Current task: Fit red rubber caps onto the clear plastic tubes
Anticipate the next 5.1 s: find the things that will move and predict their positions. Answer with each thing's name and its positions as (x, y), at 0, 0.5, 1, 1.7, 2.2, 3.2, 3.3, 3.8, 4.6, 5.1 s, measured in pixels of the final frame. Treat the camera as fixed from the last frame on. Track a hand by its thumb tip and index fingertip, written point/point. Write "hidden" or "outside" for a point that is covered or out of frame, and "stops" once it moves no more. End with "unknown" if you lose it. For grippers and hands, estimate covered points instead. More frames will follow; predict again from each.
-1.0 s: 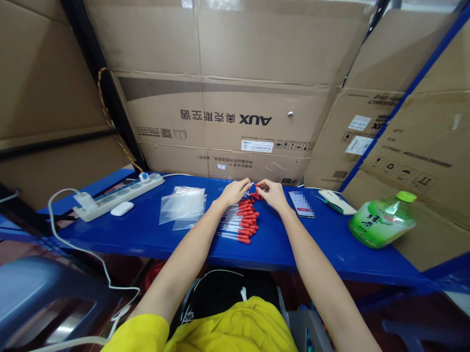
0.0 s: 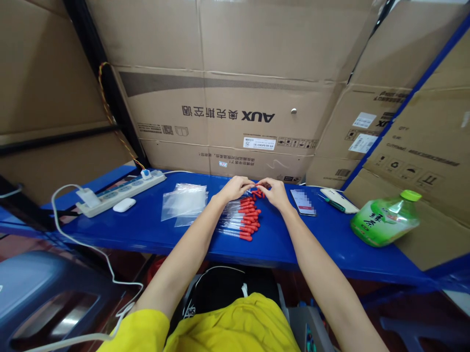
red rubber cap: (258, 185) (259, 184) (259, 184) (257, 187) (259, 184) (264, 179) (264, 178) (258, 179) (251, 181) (252, 180)
clear plastic tube: (250, 185) (251, 185) (250, 184) (249, 186) (250, 184) (252, 177) (253, 176) (248, 177) (243, 178) (244, 177)
left hand: (254, 186)/(257, 188) (255, 184)/(257, 185) (255, 184)/(257, 185) (254, 187)/(253, 189) (255, 185)/(252, 186) (241, 164)/(249, 172) (235, 162)/(247, 168) (231, 163)/(236, 173) (230, 164)/(231, 175) (229, 164)/(230, 175)
right hand: (258, 186)/(257, 186) (257, 186)/(258, 185) (257, 184)/(257, 185) (255, 187)/(254, 189) (257, 186)/(256, 185) (261, 179)/(261, 178) (261, 179)/(260, 177) (255, 181)/(255, 179) (252, 182)/(255, 183) (252, 182)/(254, 183)

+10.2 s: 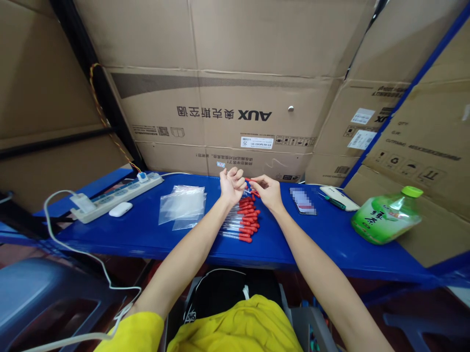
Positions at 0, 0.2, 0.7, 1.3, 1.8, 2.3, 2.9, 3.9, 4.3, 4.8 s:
clear plastic tube: (242, 179) (242, 179) (241, 179) (236, 190) hidden hidden hidden hidden hidden hidden
left hand: (228, 167)/(231, 177) (230, 168)/(231, 178) (232, 168)/(233, 177) (221, 169)/(224, 173) (239, 199)/(241, 198) (238, 198)/(241, 198) (243, 193)/(243, 189) (238, 197)/(240, 195) (236, 198)/(238, 199) (244, 185)/(245, 185)
right hand: (250, 182)/(251, 182) (250, 182)/(251, 183) (251, 181)/(253, 182) (248, 189)/(250, 190) (247, 189)/(249, 197) (262, 185)/(260, 187) (257, 195)/(258, 192) (257, 194)/(258, 193) (260, 194)/(258, 190) (261, 183)/(259, 188)

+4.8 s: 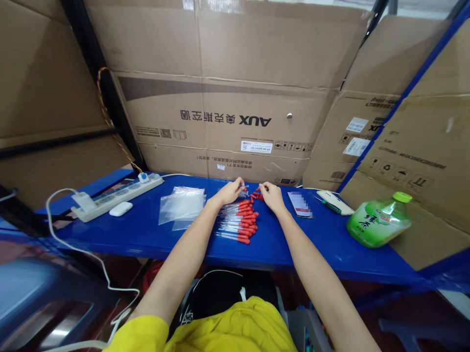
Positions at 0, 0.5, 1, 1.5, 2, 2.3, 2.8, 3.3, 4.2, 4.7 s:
left hand: (243, 188)/(244, 188) (252, 185)/(251, 187) (252, 185)/(251, 188) (253, 184)/(253, 187) (252, 187)/(252, 190) (252, 190)/(253, 194) (250, 186)/(251, 190) (250, 188)/(251, 190) stops

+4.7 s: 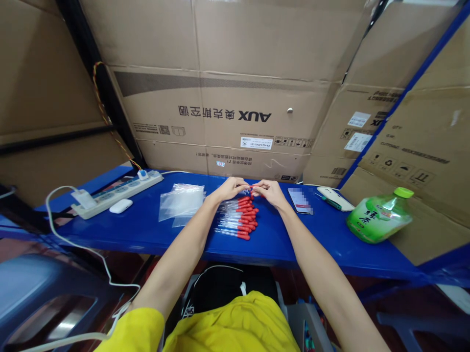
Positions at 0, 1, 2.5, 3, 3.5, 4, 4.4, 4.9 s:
clear plastic tube: hidden hidden hidden hidden hidden (237, 186) (241, 187) (247, 183)
left hand: (251, 188)/(252, 191) (250, 185)/(250, 184) (248, 185)/(247, 190) (244, 189)/(243, 190) (240, 193)/(240, 194) (242, 193)/(244, 191) (241, 188)/(242, 187) (249, 183)/(249, 185)

